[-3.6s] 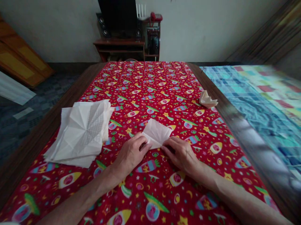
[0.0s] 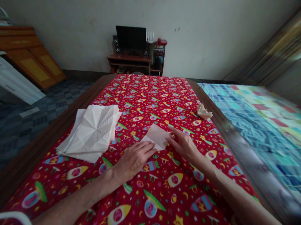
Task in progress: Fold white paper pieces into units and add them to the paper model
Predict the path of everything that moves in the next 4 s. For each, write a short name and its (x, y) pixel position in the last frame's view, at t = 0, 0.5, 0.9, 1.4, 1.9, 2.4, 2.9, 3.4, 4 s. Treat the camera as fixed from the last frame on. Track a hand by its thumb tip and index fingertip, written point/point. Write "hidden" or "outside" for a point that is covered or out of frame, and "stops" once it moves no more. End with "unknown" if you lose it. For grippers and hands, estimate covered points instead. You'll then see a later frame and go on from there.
white folded paper piece: (157, 137) (161, 143) (161, 143) (158, 141) (156, 138) (156, 139) (156, 139) (156, 138) (160, 141)
left hand: (150, 156)/(158, 150) (150, 146)/(156, 144) (144, 155)/(156, 149) (144, 156)/(156, 149) (145, 157)/(157, 146) (145, 159)/(158, 151) stops
right hand: (169, 138)/(167, 128) (164, 161)/(163, 159) (168, 164)/(161, 157) (164, 149)/(165, 152) (161, 144)/(166, 149) (161, 144)/(165, 148) (161, 144)/(165, 148) (163, 144)/(163, 142) (169, 171)/(166, 152)

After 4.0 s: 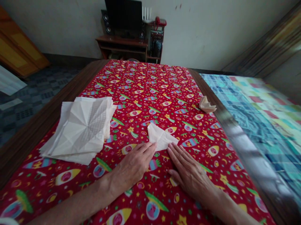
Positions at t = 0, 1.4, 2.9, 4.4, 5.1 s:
white folded paper piece: (160, 137) (156, 136) stops
left hand: (146, 159)/(158, 149) (152, 140)/(153, 124) (146, 132)/(147, 134) (155, 153)/(160, 138) (147, 132)/(148, 124)
right hand: (170, 169)/(167, 150) (166, 133)/(165, 131) (167, 130)/(166, 134) (162, 156)/(160, 136) (162, 133)/(164, 128)

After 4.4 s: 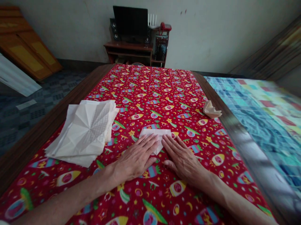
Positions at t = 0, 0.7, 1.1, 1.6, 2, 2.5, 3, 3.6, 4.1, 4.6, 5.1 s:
left hand: (156, 159)/(161, 143) (148, 136)/(149, 128) (150, 139)/(149, 134) (149, 130)/(150, 132) (148, 144)/(148, 146) (144, 139)/(142, 142) (144, 137)/(139, 139) (144, 136)/(140, 137) (157, 154)/(164, 143) (159, 158)/(163, 145) (141, 154)/(148, 141)
right hand: (163, 162)/(161, 141) (163, 138)/(165, 133) (164, 139)/(164, 124) (169, 132)/(169, 134) (168, 147)/(166, 147) (170, 143)/(171, 148) (168, 138)/(172, 144) (168, 138)/(172, 144) (168, 138)/(172, 144) (163, 154)/(156, 142) (168, 157)/(162, 144)

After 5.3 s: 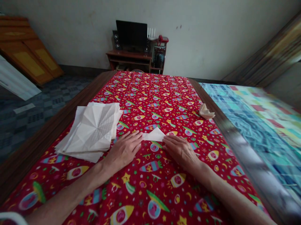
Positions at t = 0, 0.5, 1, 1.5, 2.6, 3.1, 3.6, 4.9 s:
white folded paper piece: (155, 135) (154, 134) (154, 134) (153, 133) (154, 127) (155, 138) stops
left hand: (140, 144)/(145, 138) (144, 137)/(149, 133) (144, 137)/(149, 133) (144, 136)/(150, 130) (153, 133)/(154, 134) (151, 134)/(156, 129) (150, 137)/(156, 132) (149, 144)/(155, 140)
right hand: (164, 147)/(162, 143) (160, 140)/(161, 141) (161, 139)/(161, 140) (161, 138)/(159, 138) (160, 133)/(159, 129) (162, 137)/(160, 138) (161, 138)/(157, 136) (159, 149)/(158, 147)

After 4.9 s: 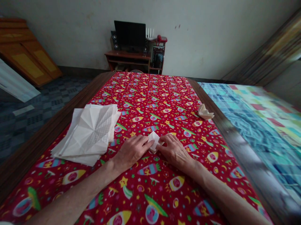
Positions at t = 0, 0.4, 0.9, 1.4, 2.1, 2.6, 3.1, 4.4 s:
left hand: (147, 146)/(153, 142) (148, 147)/(152, 144) (149, 142)/(148, 143) (147, 138)/(143, 141) (149, 144)/(155, 136) (151, 152)/(156, 141) (141, 148)/(145, 139) (148, 137)/(151, 126)
right hand: (157, 151)/(156, 149) (160, 150)/(158, 149) (159, 142)/(158, 145) (158, 137)/(160, 141) (158, 137)/(161, 140) (159, 149)/(150, 139) (169, 154)/(160, 142) (159, 136)/(158, 133)

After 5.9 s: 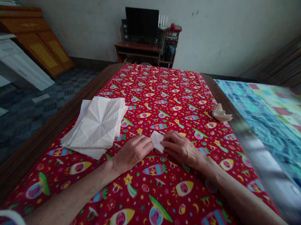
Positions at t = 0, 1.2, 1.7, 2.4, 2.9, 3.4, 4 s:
white folded paper piece: (158, 141) (155, 136) (156, 134) (156, 135) (155, 137) (153, 136) (154, 130)
left hand: (151, 148)/(153, 148) (149, 137)/(147, 139) (153, 149)/(159, 139) (152, 149)/(158, 140) (144, 148)/(149, 142) (145, 140)/(151, 137) (154, 138)/(154, 129)
right hand: (165, 148)/(161, 145) (160, 135)/(162, 136) (158, 135)/(162, 135) (164, 156)/(158, 141) (164, 147)/(160, 141) (159, 139)/(159, 137) (159, 134)/(161, 137)

